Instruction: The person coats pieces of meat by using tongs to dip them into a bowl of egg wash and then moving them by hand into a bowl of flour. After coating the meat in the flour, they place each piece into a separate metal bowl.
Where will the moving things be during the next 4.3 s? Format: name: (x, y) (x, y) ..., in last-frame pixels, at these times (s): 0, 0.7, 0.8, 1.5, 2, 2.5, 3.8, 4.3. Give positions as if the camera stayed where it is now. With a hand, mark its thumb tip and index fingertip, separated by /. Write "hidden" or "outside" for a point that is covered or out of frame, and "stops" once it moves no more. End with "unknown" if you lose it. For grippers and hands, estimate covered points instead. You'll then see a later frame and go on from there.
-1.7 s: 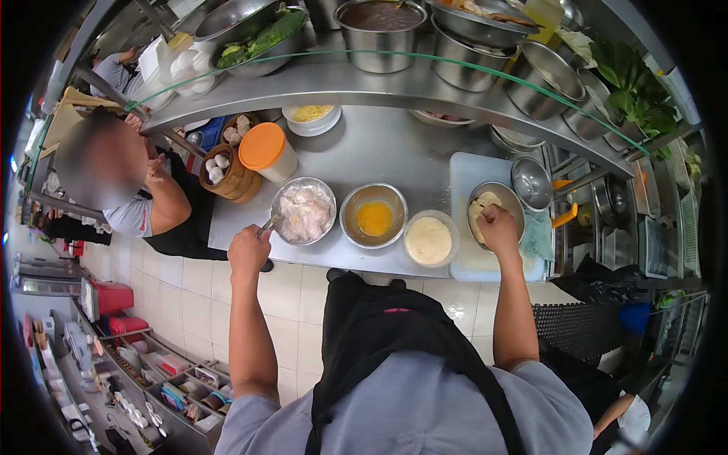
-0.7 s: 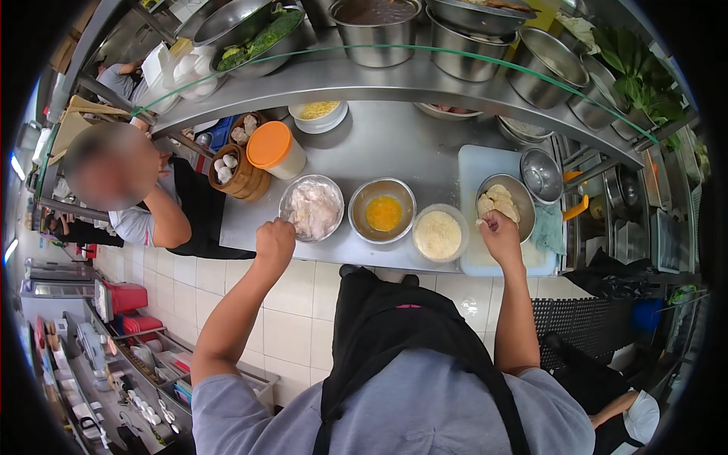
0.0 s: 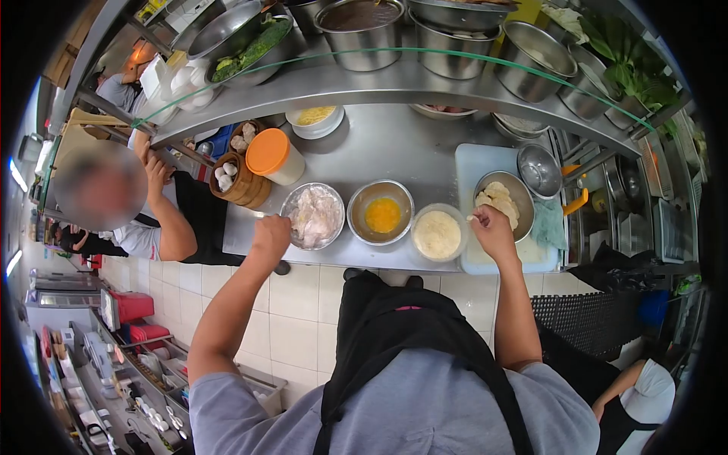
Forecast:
metal tongs: (289, 215) (281, 205) (289, 203) (377, 225) (372, 212) (374, 219) (362, 221) (361, 219)
piece of meat: hidden (311, 204) (316, 203) (384, 216) (385, 215) (384, 217) (378, 208) (376, 205)
left hand: (283, 230)/(283, 231) (268, 210)/(267, 210) (277, 210)/(276, 209) (369, 227)/(362, 227) (364, 214)/(357, 212) (369, 224)/(357, 224) (360, 227)/(356, 227) (358, 226)/(353, 225)
right hand: (475, 221)/(476, 217) (470, 220)/(472, 216) (470, 219)/(472, 215) (469, 224)/(471, 221) (466, 225)/(468, 220) (470, 229)/(471, 223) (434, 243)/(429, 219) (436, 237)/(428, 219)

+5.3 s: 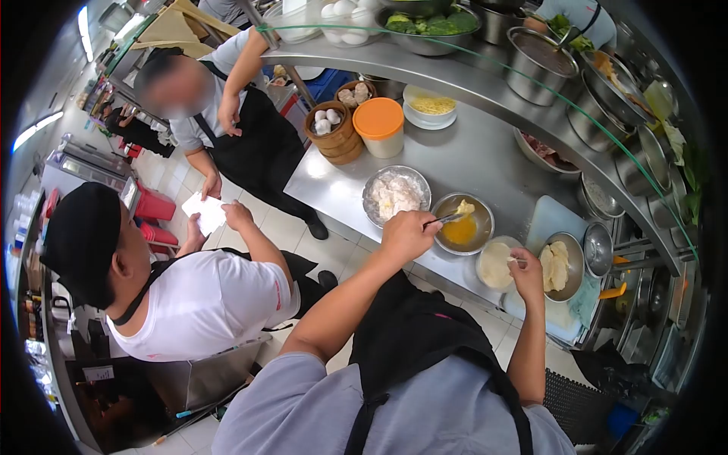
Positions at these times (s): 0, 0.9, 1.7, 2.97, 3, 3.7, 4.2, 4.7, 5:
metal tongs: (445, 220) (496, 256) (443, 229) (439, 224) (439, 224) (436, 223) (440, 223) (435, 225) (429, 226)
piece of meat: (465, 208) (502, 264) hidden (499, 258) (499, 258) (499, 252) (499, 254) stops
left hand: (440, 225)/(435, 224) (491, 261)/(480, 258) (439, 236)/(430, 235) (433, 231)/(424, 229) (433, 231)/(424, 229) (430, 232)/(421, 230) (432, 230)/(424, 229) (428, 234)/(420, 232) (423, 234)/(416, 231)
right hand: (512, 264)/(513, 253) (528, 259)/(527, 252) (505, 261)/(510, 250) (511, 258)/(510, 250) (511, 257)/(509, 250) (506, 260)/(508, 248) (496, 262)/(493, 260) (496, 264)/(504, 248) (515, 256)/(516, 250)

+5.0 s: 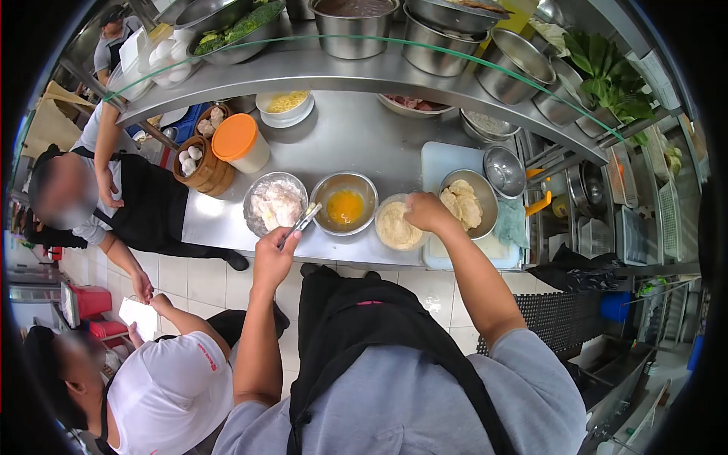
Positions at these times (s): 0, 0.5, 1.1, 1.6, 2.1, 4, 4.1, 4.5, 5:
metal tongs: (300, 224) (303, 224) (274, 212) (256, 210) (261, 206) (240, 242) (240, 242) (245, 225) (233, 212)
piece of meat: (397, 223) hidden hidden (396, 215) (469, 194) hidden hidden hidden hidden
left hand: (301, 233)/(296, 233) (303, 234)/(298, 234) (276, 221)/(273, 224) (260, 219)/(252, 220) (252, 218)/(241, 213) (294, 395)/(293, 389) (296, 382)/(295, 376) (261, 251)/(253, 246) (236, 230)/(230, 225)
right hand: (411, 214)/(411, 208) (394, 231)/(401, 210) (395, 228)/(394, 228) (400, 225)/(404, 213) (473, 199)/(478, 193) (494, 196)/(495, 193) (488, 204)/(490, 201) (484, 201)/(484, 199) (492, 194)/(491, 193)

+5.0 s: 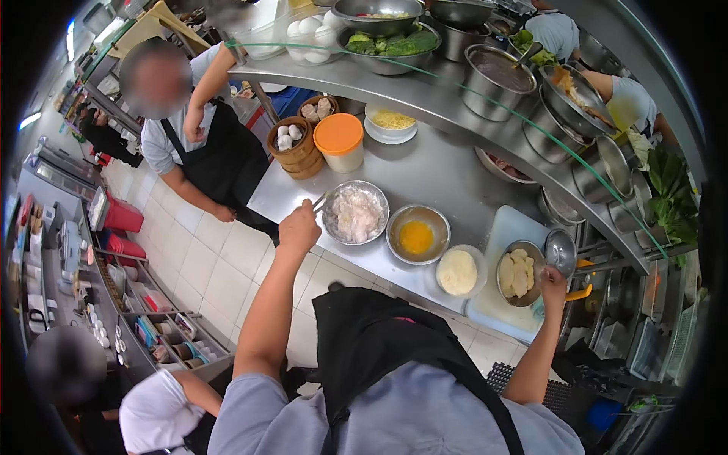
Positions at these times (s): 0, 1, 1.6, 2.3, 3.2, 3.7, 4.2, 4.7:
metal tongs: (320, 202) (354, 211) (382, 195) (416, 227) (414, 232) (417, 230) (411, 232) (411, 234)
piece of meat: hidden (364, 211) (392, 200) (415, 233) (417, 234) (420, 229) stops
left hand: (315, 219)/(310, 213) (344, 215)/(341, 214) (368, 202)/(368, 206) (406, 230)/(397, 229) (407, 238)/(400, 235) (406, 233)/(398, 234) (399, 234)/(394, 233) (398, 237)/(393, 238)
right hand: (545, 271)/(544, 270) (535, 285)/(534, 282) (537, 280)/(536, 276) (533, 283)/(532, 279) (529, 283)/(528, 279) (488, 272)/(489, 264) (455, 275)/(454, 254) (468, 274)/(470, 251)

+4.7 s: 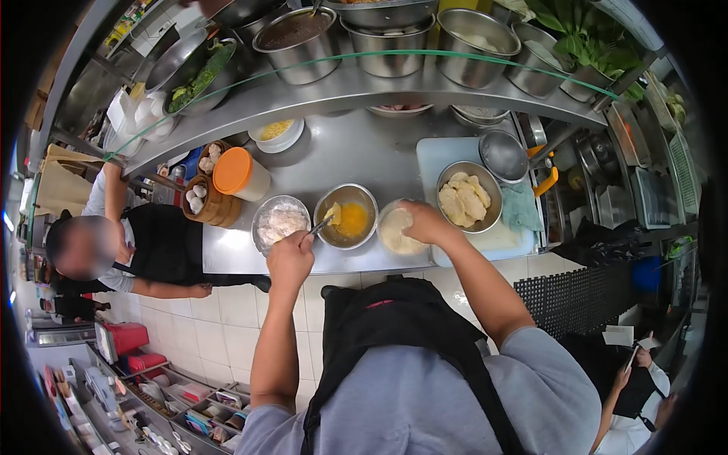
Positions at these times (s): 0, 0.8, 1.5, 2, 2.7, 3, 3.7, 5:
metal tongs: (318, 227) (351, 230) (315, 240) (315, 243) (313, 244) (314, 242) (313, 238) (309, 243)
piece of meat: (333, 214) (396, 235) (395, 231) (394, 228) (397, 226) (395, 228) hidden (394, 221)
left hand: (311, 237)/(310, 239) (348, 240)/(343, 238) (311, 255)/(308, 252) (310, 258)/(306, 253) (309, 257)/(305, 253) (310, 256)/(306, 252) (309, 251)/(306, 247) (307, 257)/(304, 254)
right hand: (410, 229)/(401, 206) (406, 230)/(394, 215) (395, 231)/(398, 232) (402, 235)/(400, 217) (398, 229)/(395, 225) (403, 231)/(401, 217) (396, 235)/(398, 231) (402, 230)/(402, 216)

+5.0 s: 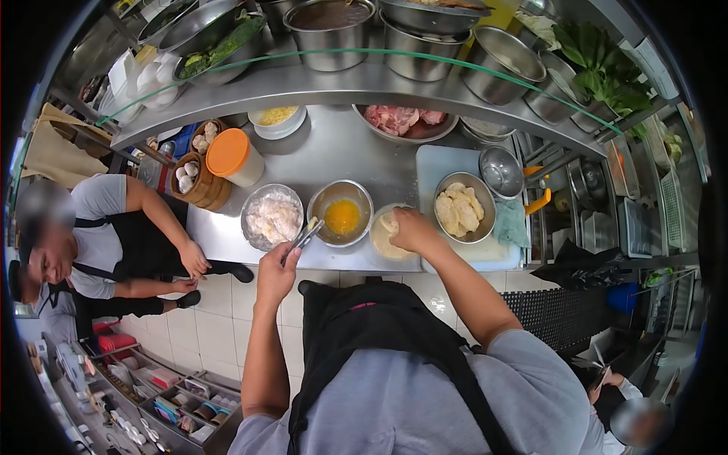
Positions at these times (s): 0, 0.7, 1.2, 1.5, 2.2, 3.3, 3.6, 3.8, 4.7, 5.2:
metal tongs: (304, 237) (303, 236) (279, 231) (251, 237) (262, 219) (257, 206) (321, 215) (328, 212) (331, 210) (330, 223)
piece of meat: (389, 223) (385, 228) (384, 229) (384, 230) (385, 236) (464, 204) hidden hidden hidden hidden
piece of meat: hidden hidden hidden hidden hidden (281, 195) (340, 215) (341, 217) (346, 207) (344, 210)
left hand: (300, 251)/(296, 247) (299, 248)/(296, 243) (280, 242)/(276, 240) (249, 247)/(243, 247) (258, 232)/(254, 227) (250, 212)/(253, 214) (308, 218)/(305, 218) (321, 216)/(313, 218) (318, 218)/(316, 220) (327, 233)/(326, 230)
right hand: (397, 233)/(397, 219) (389, 235)/(392, 223) (387, 235)/(386, 233) (396, 234)/(391, 225) (394, 237)/(395, 228) (473, 210)/(476, 202) (455, 206)/(457, 198) (451, 216)/(452, 207) (452, 221)/(451, 213) (447, 221)/(446, 213)

